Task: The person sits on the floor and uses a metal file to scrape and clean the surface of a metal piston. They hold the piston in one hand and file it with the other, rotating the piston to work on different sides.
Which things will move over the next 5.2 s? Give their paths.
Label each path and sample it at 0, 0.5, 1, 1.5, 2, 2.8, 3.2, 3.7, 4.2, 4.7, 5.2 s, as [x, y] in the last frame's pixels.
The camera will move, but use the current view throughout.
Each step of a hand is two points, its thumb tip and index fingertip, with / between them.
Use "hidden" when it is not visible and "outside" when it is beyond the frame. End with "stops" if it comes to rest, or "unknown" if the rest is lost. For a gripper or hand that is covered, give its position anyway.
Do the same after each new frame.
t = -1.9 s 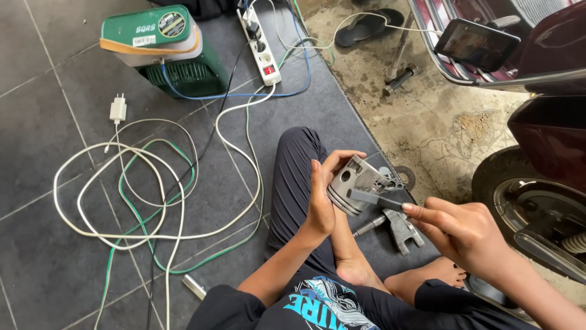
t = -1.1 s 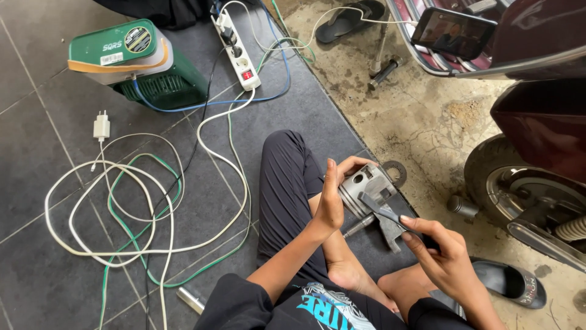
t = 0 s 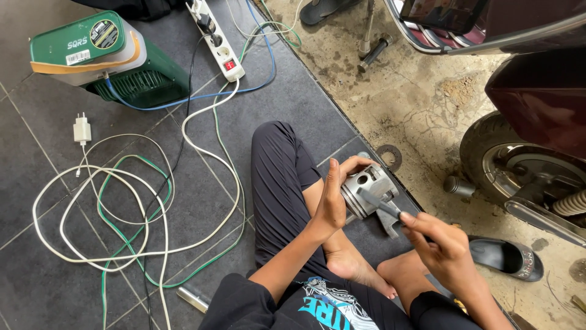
dark metal file with black handle: [396, 214] [409, 200] [399, 205] [401, 197] [392, 208] [403, 197] [395, 202] [385, 204] [398, 215] [402, 203] [388, 215]
left hand: [333, 159]/[379, 170] [331, 157]/[375, 168] [332, 149]/[378, 159] [329, 151]/[374, 160] [335, 153]/[378, 160] [333, 153]/[377, 162] [329, 153]/[371, 160] [329, 156]/[371, 163] [341, 161]/[379, 170] stops
right hand: [407, 230]/[403, 218] [418, 217]/[415, 205] [409, 217]/[401, 208] [412, 212]/[403, 199] [403, 222]/[397, 211] [412, 212]/[406, 200] [404, 215]/[395, 203] [400, 215]/[388, 204] [409, 223]/[401, 213] [414, 216]/[406, 205] [403, 226]/[392, 216]

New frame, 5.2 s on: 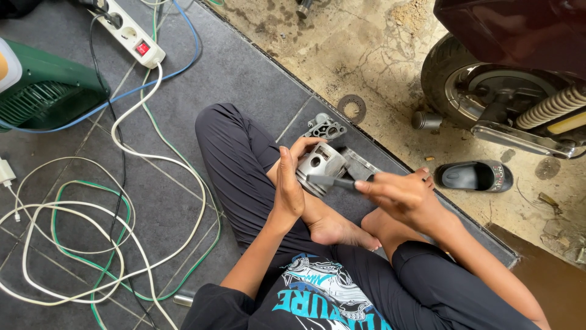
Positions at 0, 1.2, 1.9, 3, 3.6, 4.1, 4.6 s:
dark metal file with black handle: [352, 185] [361, 172] [363, 174] [360, 178] [358, 179] [362, 176] [364, 167]
left hand: [282, 144]/[327, 140] [285, 146]/[328, 142] [288, 145]/[330, 141] [295, 145]/[328, 139] stops
right hand: [370, 193]/[356, 186] [375, 183]/[362, 174] [378, 186]/[365, 175] [376, 185]/[361, 178] [376, 187]/[361, 179] [377, 188]/[366, 177] [377, 181]/[366, 172]

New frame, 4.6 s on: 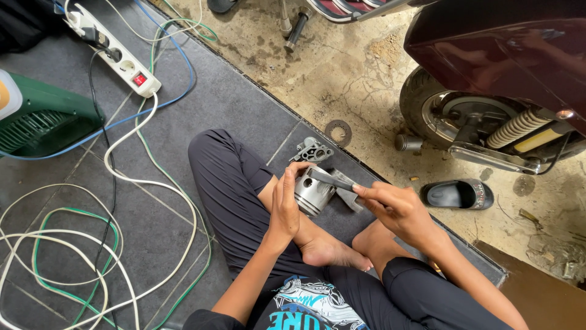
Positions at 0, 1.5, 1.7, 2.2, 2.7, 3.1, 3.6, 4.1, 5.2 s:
dark metal file with black handle: [350, 187] [358, 186] [352, 197] [342, 200] [355, 184] [350, 198] [353, 185] [341, 203] [351, 193]
right hand: [362, 199]/[352, 192] [373, 199]/[361, 189] [366, 204]/[351, 199] [359, 208]/[346, 198] [370, 195]/[358, 186] [364, 206]/[350, 198] [368, 197]/[355, 189] [361, 211]/[347, 204] [364, 204]/[351, 195]

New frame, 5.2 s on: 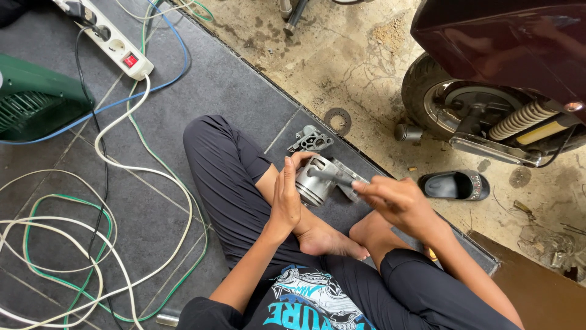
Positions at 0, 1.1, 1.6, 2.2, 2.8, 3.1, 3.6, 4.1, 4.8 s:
silver metal piston: [315, 181] [313, 177] [316, 177] [318, 179] [315, 177] [315, 177] [315, 176] [315, 179] [327, 183]
dark metal file with black handle: [352, 184] [352, 187] [343, 194] [349, 190] [350, 178] [351, 175] [347, 184] [350, 186] [347, 180]
left hand: [285, 156]/[321, 156] [290, 155]/[317, 152] [296, 153]/[318, 149] [301, 155]/[320, 150] [300, 154]/[315, 147] [298, 155]/[313, 148] [299, 157]/[314, 149] [299, 158]/[312, 152] [309, 158]/[327, 151]
right hand: [365, 195]/[352, 186] [367, 194]/[353, 188] [359, 203]/[347, 195] [364, 198]/[352, 190] [362, 191]/[353, 184] [363, 188]/[350, 178] [360, 192]/[346, 184] [358, 196]/[348, 188] [334, 208]/[347, 157]

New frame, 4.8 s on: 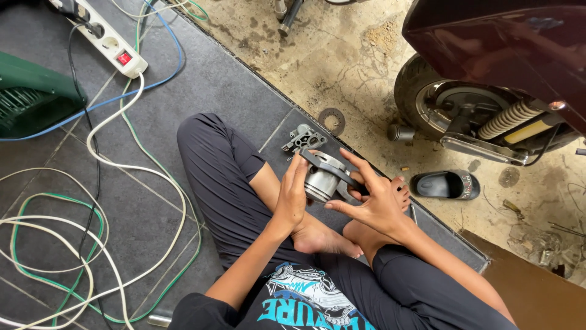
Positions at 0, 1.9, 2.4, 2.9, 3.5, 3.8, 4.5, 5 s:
silver metal piston: [321, 178] [339, 181] [341, 182] [361, 175] [319, 167] [325, 170] [317, 168] [319, 168]
dark metal file with black handle: [341, 175] [356, 169] [358, 169] [379, 164] [339, 160] [336, 197] [342, 188] [337, 181]
left hand: [304, 153]/[322, 147] [149, 159]/[100, 178] unknown
right hand: [328, 203]/[341, 152] [339, 198]/[356, 167] [338, 201]/[357, 168] [361, 208]/[376, 160] [336, 198]/[340, 157] [352, 208]/[338, 193] [365, 195]/[350, 187] [361, 186]/[341, 177]

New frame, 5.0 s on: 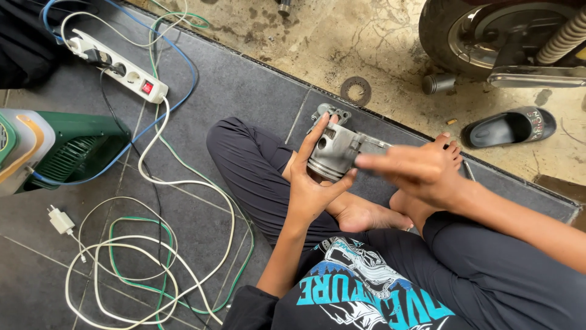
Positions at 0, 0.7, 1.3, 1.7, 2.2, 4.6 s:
silver metal piston: [333, 153] [335, 154] [371, 140] [405, 114] [385, 132] [375, 143]
dark metal file with black handle: [357, 161] [353, 159] [380, 112] [432, 84] [402, 103] [393, 116]
left hand: [355, 170]/[325, 114] [358, 171]/[328, 118] [381, 175]/[360, 107] [351, 92]/[340, 55] outside unknown
right hand: [386, 162]/[360, 157] [380, 163]/[357, 158] [362, 166]/[376, 115] [391, 141]/[423, 108] [377, 160]/[399, 125] [375, 166]/[390, 131]

